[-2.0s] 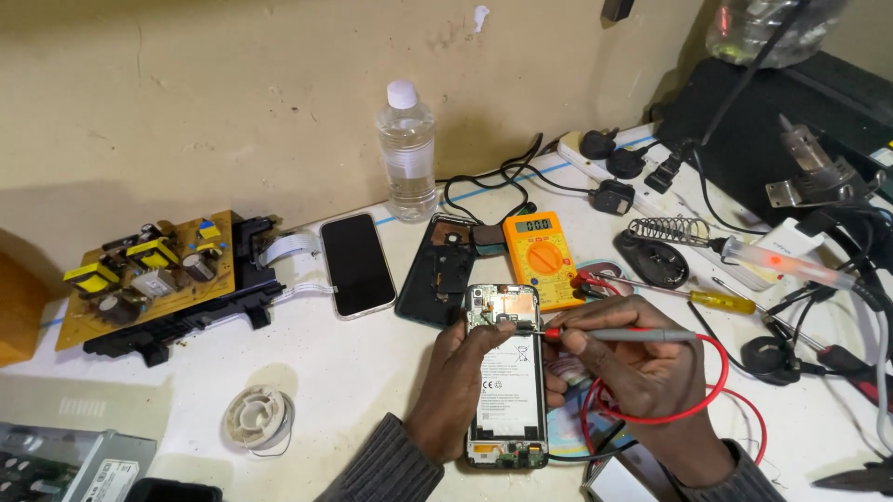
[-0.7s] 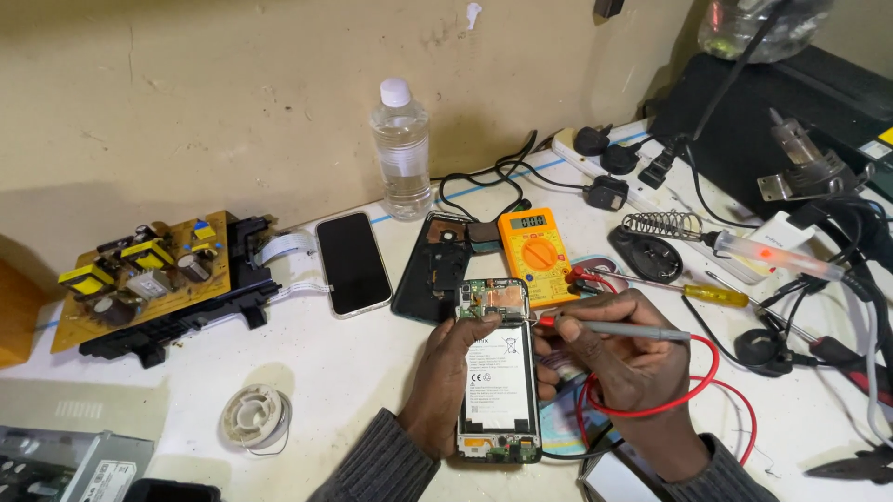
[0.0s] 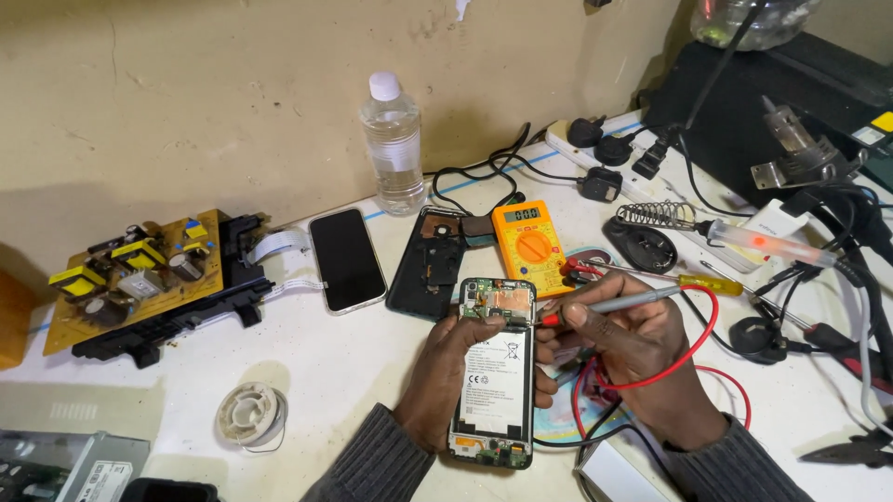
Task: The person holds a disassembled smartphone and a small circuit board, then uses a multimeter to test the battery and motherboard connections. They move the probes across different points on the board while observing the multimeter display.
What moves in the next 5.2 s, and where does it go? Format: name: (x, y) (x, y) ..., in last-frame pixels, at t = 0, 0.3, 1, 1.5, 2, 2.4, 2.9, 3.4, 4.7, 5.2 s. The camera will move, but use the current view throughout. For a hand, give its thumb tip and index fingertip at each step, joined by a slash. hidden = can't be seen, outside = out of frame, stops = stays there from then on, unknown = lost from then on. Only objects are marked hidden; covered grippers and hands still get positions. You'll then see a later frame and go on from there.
opened smartphone with exposed white battery: (494, 372) (492, 370) (493, 366) (494, 366) (497, 364) (493, 368) (496, 371) (492, 369) (505, 388) (506, 385)
red and grey multimeter probe: (607, 305) (610, 320) (612, 320) (605, 322) (603, 340) (602, 325) (595, 316) (615, 306) (611, 390) (626, 381)
left hand: (500, 322)/(541, 335) (500, 317)/(532, 329) (495, 312)/(538, 342) (495, 311)/(536, 334) (482, 322)/(507, 327) (496, 314)/(535, 334) (500, 315)/(533, 330) (496, 313)/(526, 318) (514, 333)/(523, 327) (516, 334)/(530, 319)
right hand: (571, 312)/(573, 310) (566, 328)/(573, 318) (566, 319)/(581, 319) (560, 321)/(569, 320) (553, 329)/(554, 321) (557, 325)/(564, 319) (562, 320)/(559, 309) (577, 307)/(583, 304) (565, 351)/(561, 358) (553, 341)/(551, 346)

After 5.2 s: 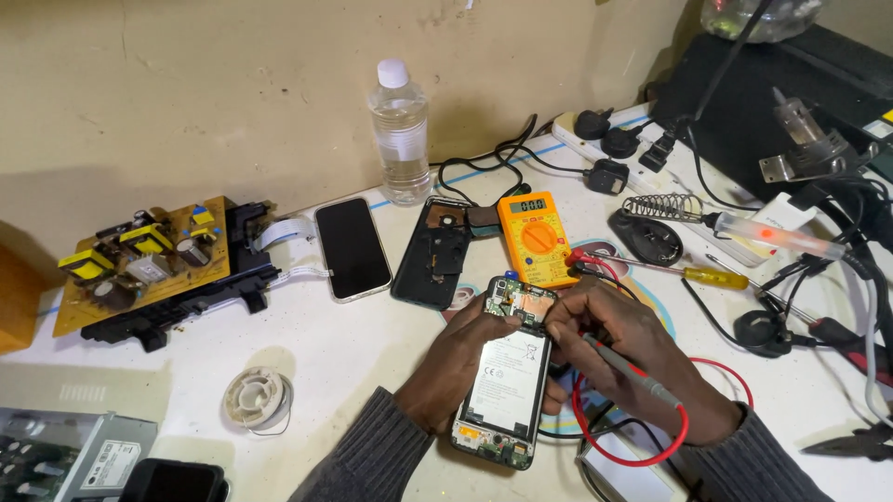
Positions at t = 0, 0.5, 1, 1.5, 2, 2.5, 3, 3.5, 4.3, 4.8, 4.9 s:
red and grey multimeter probe: (628, 370) (611, 373) (626, 346) (605, 363) (586, 357) stops
left hand: (519, 322)/(533, 308) (529, 311)/(547, 296) (504, 306)/(526, 323) (500, 306)/(512, 322) (500, 308)/(510, 320) (496, 307)/(505, 321) (497, 307)/(503, 325) (497, 304)/(497, 322) (487, 316)/(516, 315) (491, 306)/(506, 324) (495, 304)/(503, 318)
right hand: (556, 329)/(554, 335) (556, 336)/(566, 339) (569, 317)/(561, 304) (546, 342)/(561, 338) (535, 337)/(554, 340) (530, 335)/(548, 337) (531, 336)/(549, 347) (526, 340)/(543, 338) stops

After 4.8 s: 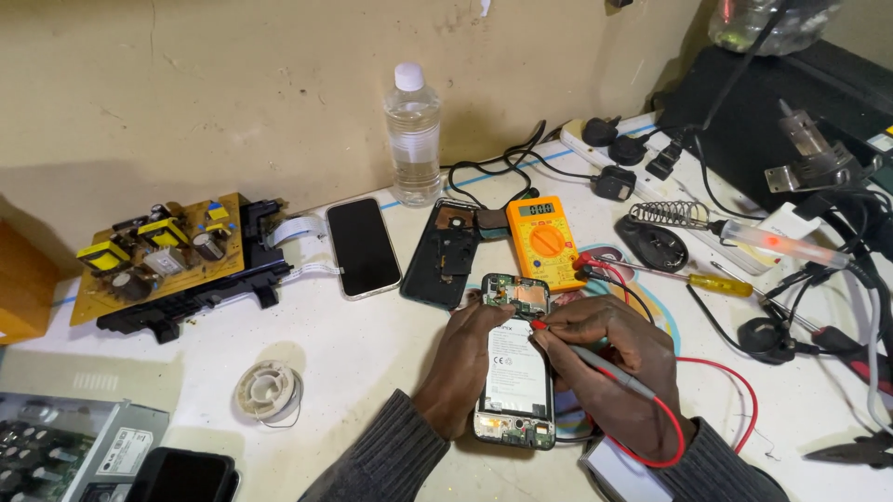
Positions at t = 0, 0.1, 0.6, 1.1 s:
opened smartphone with exposed white battery: (515, 361) (516, 361) (508, 359) (471, 380)
red and grey multimeter probe: (592, 358) (591, 357) (666, 324) (710, 343)
left hand: (502, 306)/(515, 324) (505, 304)/(512, 319) (509, 301)/(540, 323) (505, 336)/(477, 291)
right hand: (540, 336)/(559, 341) (538, 337)/(556, 338) (600, 307)/(623, 305) (647, 333)/(644, 331)

